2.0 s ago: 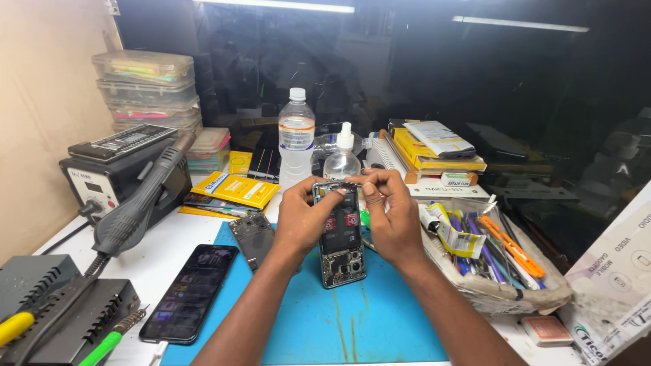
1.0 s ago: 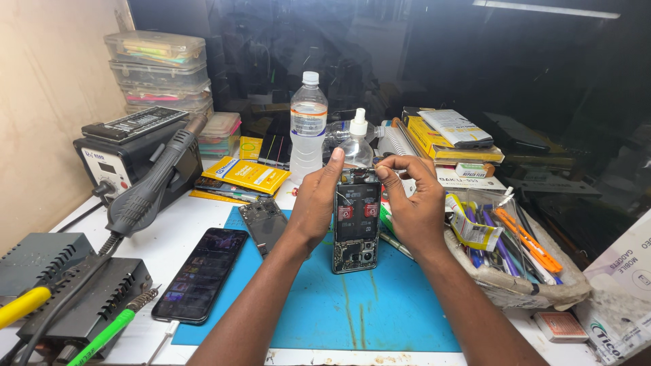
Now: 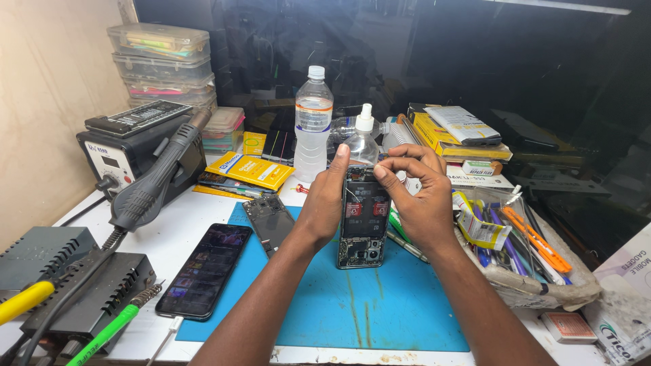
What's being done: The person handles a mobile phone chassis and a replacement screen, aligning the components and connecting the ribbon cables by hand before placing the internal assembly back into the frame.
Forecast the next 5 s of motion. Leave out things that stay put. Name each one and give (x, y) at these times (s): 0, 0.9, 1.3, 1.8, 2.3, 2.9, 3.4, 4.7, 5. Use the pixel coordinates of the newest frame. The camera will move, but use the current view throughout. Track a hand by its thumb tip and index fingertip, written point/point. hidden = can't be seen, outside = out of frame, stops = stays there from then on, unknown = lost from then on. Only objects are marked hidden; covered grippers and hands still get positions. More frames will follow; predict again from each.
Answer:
left hand: (341, 149)/(377, 180) (344, 166)/(367, 171) (342, 164)/(360, 171) (346, 163)/(364, 173) (352, 160)/(365, 168) (352, 164)/(364, 168) (358, 166)/(365, 171) (359, 179)/(372, 163) (360, 180)/(371, 162)

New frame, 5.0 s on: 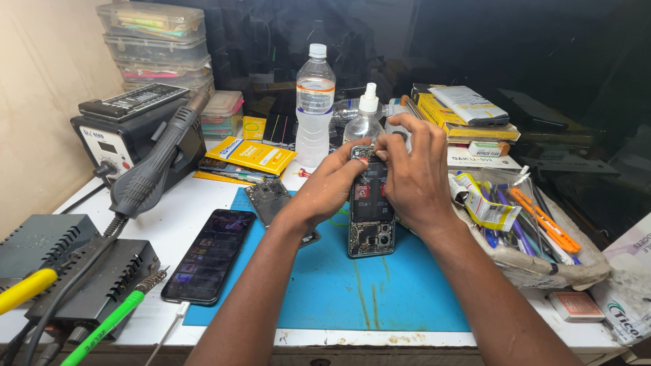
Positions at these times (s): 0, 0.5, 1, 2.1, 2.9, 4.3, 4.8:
open phone chassis with battery: (371, 201) (371, 203) (371, 203) (365, 200) (354, 159) (375, 191) (374, 193)
left hand: (365, 161)/(376, 143) (363, 163)/(370, 142) (362, 162)/(371, 144) (349, 151)/(367, 149) (338, 146)/(340, 132) (365, 152)/(364, 134) (368, 155)/(367, 136)
right hand: (385, 152)/(381, 145) (374, 161)/(368, 150) (370, 165)/(367, 155) (377, 172)/(365, 145) (369, 171)/(371, 147) (377, 158)/(389, 138) (378, 157)/(390, 138)

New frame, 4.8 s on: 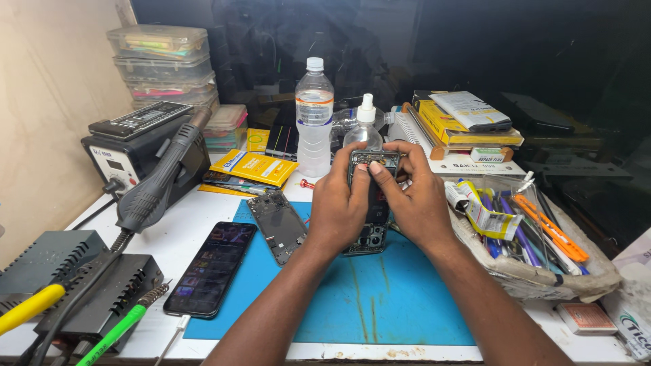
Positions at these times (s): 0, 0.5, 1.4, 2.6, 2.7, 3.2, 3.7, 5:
left hand: (363, 165)/(362, 146) (359, 161)/(364, 160) (361, 165)/(366, 162) (360, 159)/(363, 158) (361, 161)/(365, 159) (354, 168)/(372, 149) (357, 164)/(365, 144) (364, 163)/(367, 144)
right hand: (374, 168)/(386, 147) (373, 171)/(380, 148) (381, 162)/(383, 151) (374, 175)/(374, 149) (373, 176)/(376, 149) (388, 162)/(383, 149) (391, 160)/(381, 148) (385, 166)/(377, 148)

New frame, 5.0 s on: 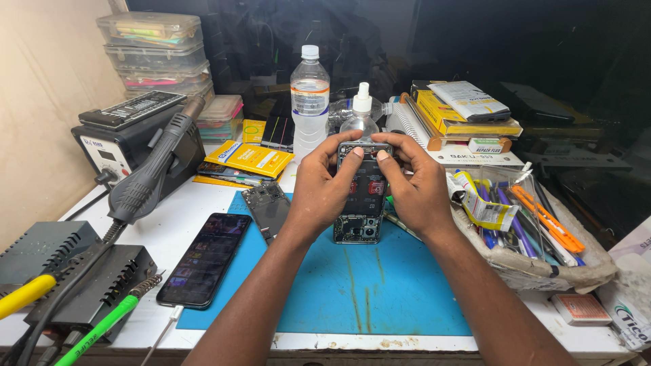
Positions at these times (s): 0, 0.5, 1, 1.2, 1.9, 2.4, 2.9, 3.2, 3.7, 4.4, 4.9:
left hand: (359, 153)/(363, 134) (359, 152)/(362, 141) (358, 152)/(360, 144) (357, 152)/(358, 147) (361, 153)/(360, 145) (360, 154)/(361, 146) (363, 153)/(359, 146) (361, 152)/(355, 146) (348, 140)/(356, 148) (360, 166)/(369, 155) (356, 168)/(364, 158)
right hand: (382, 157)/(373, 138) (381, 158)/(373, 138) (377, 159)/(369, 139) (376, 161)/(369, 138) (375, 155)/(372, 142) (374, 156)/(374, 146) (378, 156)/(371, 140) (377, 158)/(369, 136) (377, 156)/(372, 136) (395, 144)/(400, 126) (360, 174)/(368, 162)

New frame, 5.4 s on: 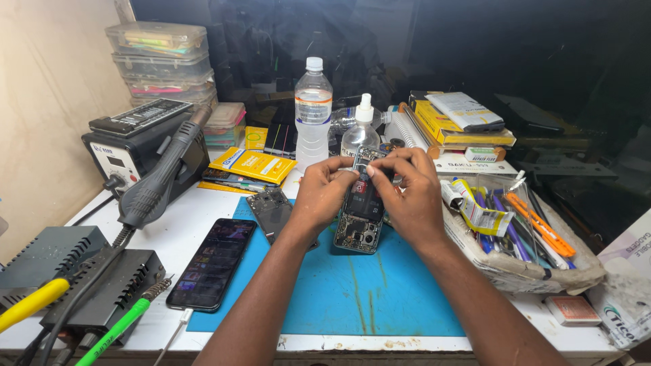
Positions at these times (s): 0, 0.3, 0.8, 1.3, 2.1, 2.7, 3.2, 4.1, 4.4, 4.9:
open phone chassis with battery: (365, 200) (372, 199) (379, 201) (374, 201) stops
left hand: (356, 173)/(363, 165) (366, 174)/(371, 163) (374, 179)/(381, 165) (370, 166)/(374, 172) (366, 165)/(371, 168) (363, 163)/(369, 160) (361, 165)/(366, 161) (361, 168)/(367, 159) (364, 166)/(370, 158) (367, 164)/(372, 159)
right hand: (371, 173)/(373, 164) (382, 162)/(385, 156) (389, 157)/(393, 152) (383, 160)/(383, 152) (380, 164)/(383, 155) (379, 166)/(380, 159) stops

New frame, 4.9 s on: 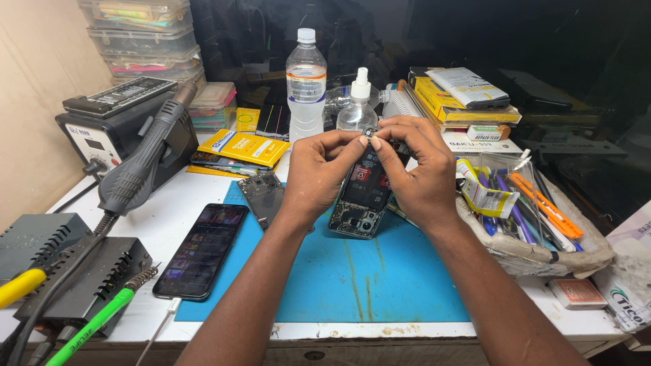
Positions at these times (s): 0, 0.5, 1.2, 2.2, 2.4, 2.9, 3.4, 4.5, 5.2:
right hand: (375, 143)/(378, 137) (372, 147)/(375, 140) (375, 145)/(377, 136) (377, 142)/(379, 136) (386, 134)/(385, 123) (378, 142)/(382, 127) stops

